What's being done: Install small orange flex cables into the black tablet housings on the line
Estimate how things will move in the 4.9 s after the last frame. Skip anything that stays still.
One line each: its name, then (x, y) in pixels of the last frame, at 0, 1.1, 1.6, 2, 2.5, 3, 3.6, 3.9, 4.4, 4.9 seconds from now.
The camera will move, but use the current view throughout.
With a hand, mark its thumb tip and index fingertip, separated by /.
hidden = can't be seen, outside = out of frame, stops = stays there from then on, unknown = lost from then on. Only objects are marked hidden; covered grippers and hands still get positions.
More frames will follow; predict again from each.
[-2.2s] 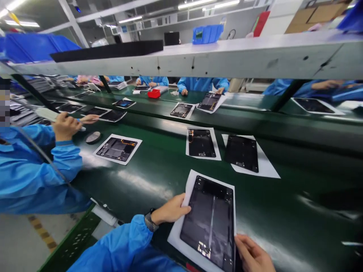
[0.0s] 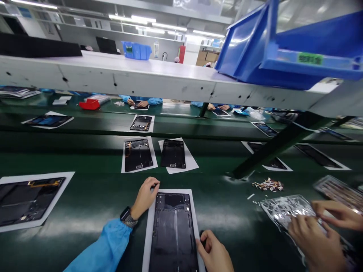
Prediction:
black tablet housing on white sheet: (173, 153) (173, 155) (167, 154) (165, 153) (135, 154) stops
small orange flex cable: hidden hidden (248, 217) (233, 219) (214, 220) (181, 216) (162, 206) stops
left hand: (158, 184)/(161, 183) (159, 167)/(160, 169) (156, 165)/(158, 166) (157, 164)/(158, 165) (163, 169)/(165, 170) (188, 240)/(185, 221) (157, 220)/(159, 218) (160, 222)/(164, 217) (160, 220)/(163, 220) (158, 222)/(163, 220)

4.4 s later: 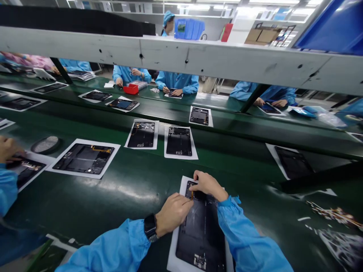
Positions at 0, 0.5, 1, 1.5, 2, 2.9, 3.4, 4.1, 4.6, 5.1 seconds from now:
left hand: (191, 206)/(193, 206) (189, 207)/(193, 206) (190, 207)/(194, 205) (191, 211)/(194, 208) (191, 211)/(195, 209) (194, 217)/(194, 211) (191, 210)/(195, 203) (184, 218)/(191, 212) (185, 224)/(192, 195) (186, 226)/(192, 196)
right hand: (191, 188)/(195, 181) (193, 189)/(195, 182) (192, 186)/(195, 182) (192, 187)/(196, 181) (193, 187)/(197, 181) (195, 185)/(197, 181) (204, 198)/(205, 201) (199, 217)/(196, 217) (191, 214)/(187, 215) (190, 215)/(186, 214)

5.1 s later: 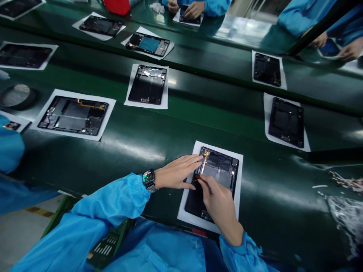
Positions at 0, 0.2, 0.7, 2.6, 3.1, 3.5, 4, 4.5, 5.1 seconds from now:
black tablet housing on white sheet: (147, 85) (147, 85) (147, 85) (123, 72) (129, 61) (182, 142) (213, 190) stops
small orange flex cable: hidden hidden hidden hidden (303, 196) (291, 206) (272, 221) (258, 201) (232, 188)
left hand: (195, 189)/(206, 163) (195, 189)/(205, 162) (195, 189)/(206, 162) (135, 102)/(134, 96) (145, 94)/(145, 92) unknown

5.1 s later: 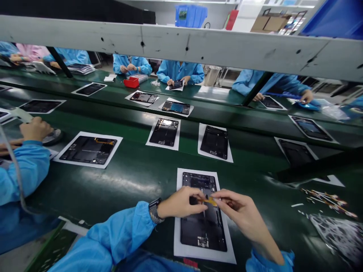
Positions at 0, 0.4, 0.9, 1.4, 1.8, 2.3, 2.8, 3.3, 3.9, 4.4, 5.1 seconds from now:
small orange flex cable: (209, 200) (200, 189) (187, 183) (189, 185) (189, 185) (188, 184) (189, 184) stops
left hand: (208, 209)/(208, 204) (187, 200)/(194, 196) (181, 194)/(184, 195) (188, 196)/(192, 195) (188, 195)/(190, 195) (188, 197)/(191, 197) (187, 200)/(191, 198) (188, 200)/(191, 197) (190, 203)/(191, 199) (185, 203)/(190, 197) (183, 204)/(190, 185)
right hand: (215, 202)/(211, 198) (205, 182)/(201, 182) (189, 174)/(187, 176) (187, 177)/(193, 171) (188, 178)/(191, 171) (188, 176)/(190, 171) (188, 177)/(190, 169) (188, 177)/(190, 169) (188, 177)/(190, 169) (203, 175)/(197, 177) (196, 205)/(190, 206)

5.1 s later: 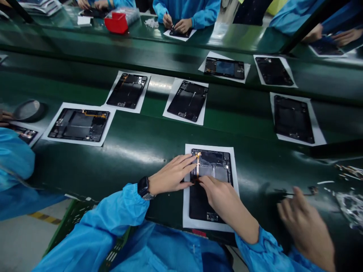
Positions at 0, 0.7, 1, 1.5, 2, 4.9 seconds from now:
black tablet housing on white sheet: (188, 100) (188, 100) (188, 100) (188, 100) (188, 100) (206, 189)
small orange flex cable: (295, 194) (295, 194) (295, 194) (295, 194) (295, 194) (282, 257)
left hand: (192, 184)/(201, 165) (191, 187)/(199, 165) (191, 185)/(199, 165) (191, 186)/(199, 166) (198, 172)/(204, 153) (212, 154)/(210, 153)
right hand: (207, 184)/(199, 185) (264, 219)/(242, 205) (204, 189)/(192, 185) (205, 185)/(196, 188) (215, 181)/(209, 174) (304, 264)/(301, 241)

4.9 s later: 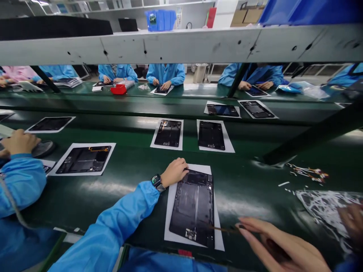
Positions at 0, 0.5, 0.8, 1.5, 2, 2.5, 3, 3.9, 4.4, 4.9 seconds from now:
small orange flex cable: (222, 229) (194, 184) (181, 180) (181, 179) (180, 180) (181, 180) (181, 180) (181, 178) (179, 182) (178, 183)
left hand: (188, 170)/(188, 170) (192, 192)/(194, 179) (177, 189)/(181, 187) (178, 191)/(181, 189) (178, 191)/(181, 189) (180, 195)/(183, 193) (181, 196)/(183, 193) (178, 202)/(181, 197) (176, 201)/(180, 182) (176, 204)/(179, 183)
right hand: (243, 236)/(238, 218) (199, 185)/(196, 186) (184, 170)/(183, 173) (180, 173)/(184, 169) (181, 173)/(184, 168) (182, 173)/(185, 168) (182, 173)/(186, 167) (191, 184)/(195, 188) (187, 198)/(181, 198) (182, 198)/(177, 197)

